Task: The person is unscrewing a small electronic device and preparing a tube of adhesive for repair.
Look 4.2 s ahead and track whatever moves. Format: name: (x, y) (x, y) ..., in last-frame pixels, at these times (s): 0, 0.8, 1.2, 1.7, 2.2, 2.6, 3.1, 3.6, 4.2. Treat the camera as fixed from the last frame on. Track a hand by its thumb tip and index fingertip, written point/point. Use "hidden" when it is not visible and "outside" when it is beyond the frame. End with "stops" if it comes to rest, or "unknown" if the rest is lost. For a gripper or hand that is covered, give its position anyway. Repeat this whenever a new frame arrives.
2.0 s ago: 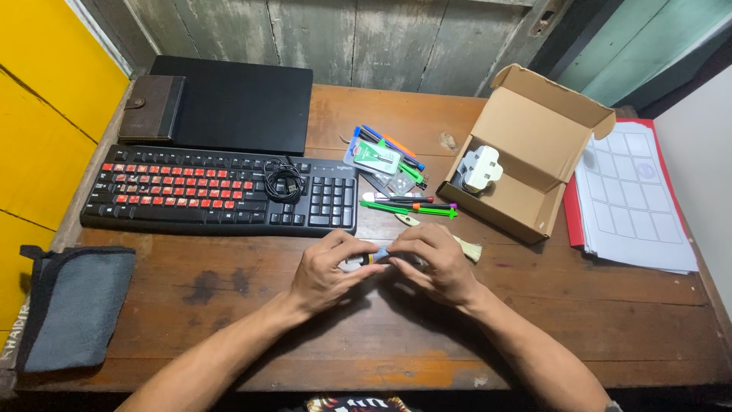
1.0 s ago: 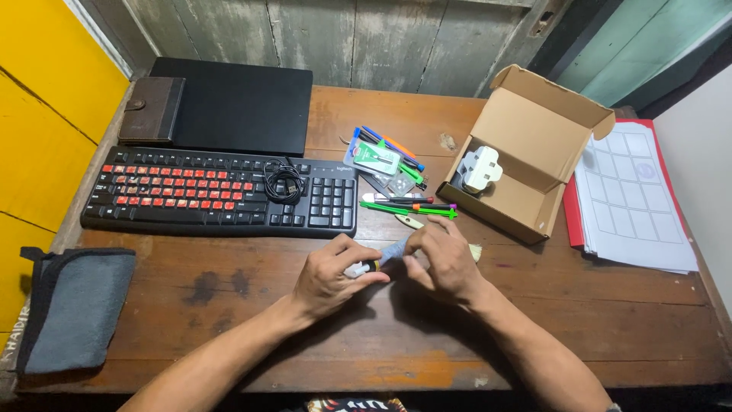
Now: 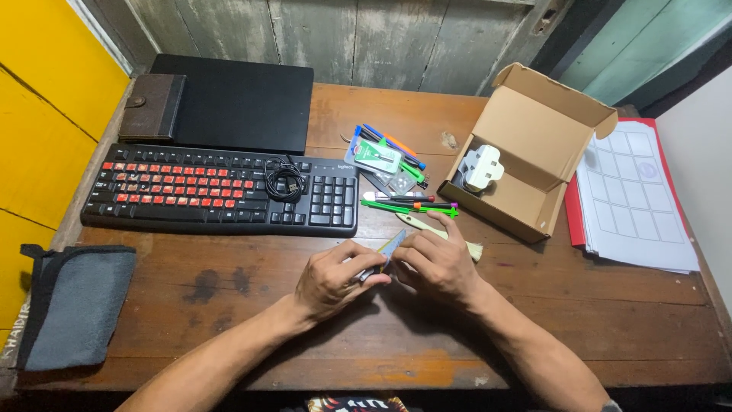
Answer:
left hand: (385, 276)/(384, 261) (374, 259)/(369, 239) (367, 247)/(365, 229) (367, 252)/(361, 225) (364, 252)/(364, 226) (366, 251)/(364, 230) (351, 234)/(359, 242) (361, 248)/(359, 229) (357, 241)/(359, 230)
right hand: (391, 257)/(392, 255) (426, 244)/(428, 247) (404, 245)/(407, 218) (401, 247)/(401, 225) (401, 248)/(402, 231) (404, 249)/(402, 235) (396, 260)/(395, 240) (400, 249)/(400, 231) (398, 252)/(398, 230)

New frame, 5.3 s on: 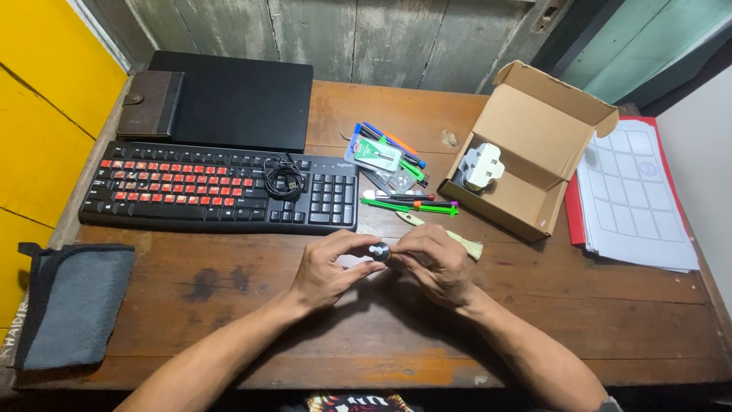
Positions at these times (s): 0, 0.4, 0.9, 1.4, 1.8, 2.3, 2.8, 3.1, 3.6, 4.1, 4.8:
T-7000 adhesive tube: (387, 256) (391, 258) (393, 263) (395, 268) (390, 267) (384, 259) (382, 250) (377, 240) (376, 241) (375, 241) (371, 250)
left hand: (383, 264)/(380, 239) (380, 263)/(381, 237) (381, 264)/(381, 237) (380, 262)/(386, 239) (373, 257)/(376, 241) (368, 247)/(369, 230) (361, 242)/(361, 222) (356, 242)/(358, 221) (363, 241)/(357, 223) (357, 246)/(360, 226) (353, 253)/(356, 236)
right hand: (396, 255)/(391, 251) (402, 249)/(398, 246) (407, 243)/(404, 246) (420, 235)/(416, 239) (425, 224)/(419, 228) (431, 213)/(424, 233) (410, 229)/(413, 216) (392, 249)/(389, 235) (391, 255)/(391, 237) (394, 254)/(396, 239) (388, 262)/(391, 249)

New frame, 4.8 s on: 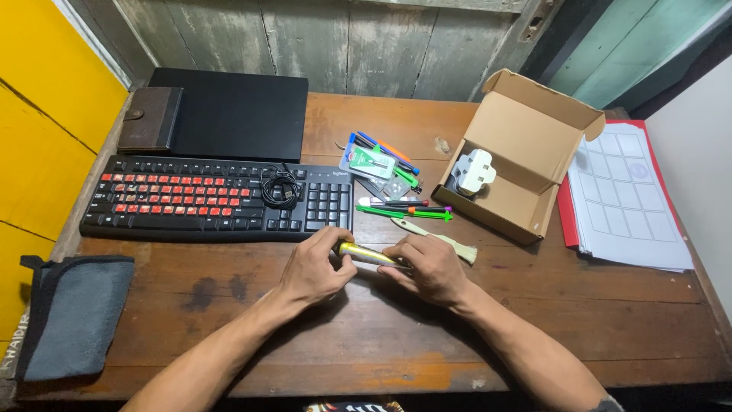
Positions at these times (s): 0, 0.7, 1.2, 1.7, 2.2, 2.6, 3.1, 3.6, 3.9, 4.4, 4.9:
T-7000 adhesive tube: (366, 255) (371, 247) (373, 249) (375, 244) (377, 244) (376, 244) (376, 245) (377, 243) (374, 238) (370, 244) (368, 248)
left hand: (349, 259)/(352, 241) (356, 257)/(357, 239) (357, 256)/(364, 243) (363, 261)/(360, 228) (361, 259)/(359, 231) (354, 248)/(356, 229) (351, 242)/(357, 232) (356, 255)/(357, 233) (351, 248)/(355, 230) (359, 257)/(360, 230) (360, 262)/(359, 236)
right hand: (383, 266)/(386, 254) (392, 257)/(393, 244) (389, 258)/(387, 242) (393, 256)/(392, 230) (392, 256)/(394, 227) (390, 257)/(392, 228) (389, 256)/(391, 228) (393, 253)/(394, 223) (398, 246)/(393, 226) (398, 256)/(406, 246) (394, 256)/(394, 256)

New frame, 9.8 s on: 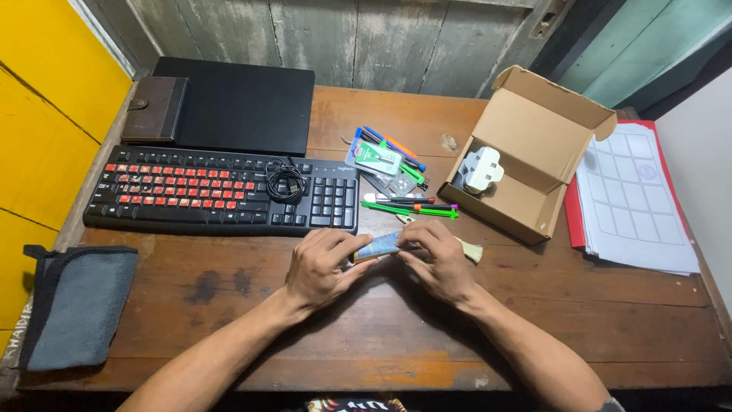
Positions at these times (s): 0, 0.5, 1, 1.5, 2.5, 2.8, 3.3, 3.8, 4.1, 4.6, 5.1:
left hand: (372, 260)/(370, 241) (373, 259)/(370, 239) (374, 260)/(371, 241) (373, 260)/(370, 239) (374, 260)/(370, 239) (373, 261)/(370, 240) (372, 257)/(373, 239) (368, 257)/(370, 235) (375, 261)/(377, 242) (371, 258)/(375, 253) (371, 259)/(375, 255)
right hand: (399, 250)/(399, 242) (399, 250)/(402, 248) (400, 246)/(402, 251) (400, 244)/(401, 250) (399, 244)/(402, 252) (399, 248)/(404, 247) (424, 231)/(411, 225) (396, 253)/(398, 230) (390, 259)/(389, 239) (388, 261)/(385, 248) (388, 260)/(381, 254)

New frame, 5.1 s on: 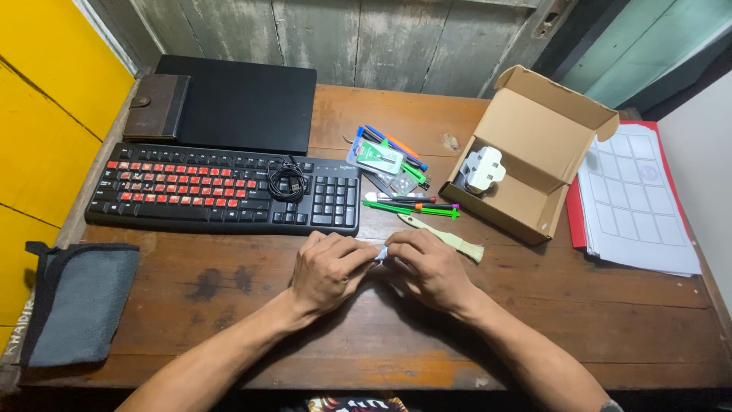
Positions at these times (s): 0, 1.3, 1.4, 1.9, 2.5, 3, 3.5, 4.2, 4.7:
left hand: (373, 258)/(377, 254) (373, 259)/(376, 254) (374, 259)/(376, 253) (373, 260)/(375, 254) (372, 258)/(374, 252) (368, 254)/(370, 247) (369, 253)/(373, 242) (370, 259)/(373, 243) (375, 260)/(375, 236)
right hand: (389, 260)/(383, 253) (391, 258)/(386, 257) (391, 260)/(389, 254) (388, 259)/(385, 255) (390, 258)/(388, 251) (395, 250)/(399, 248) (398, 249)/(403, 217) (391, 258)/(391, 238) (396, 256)/(394, 234)

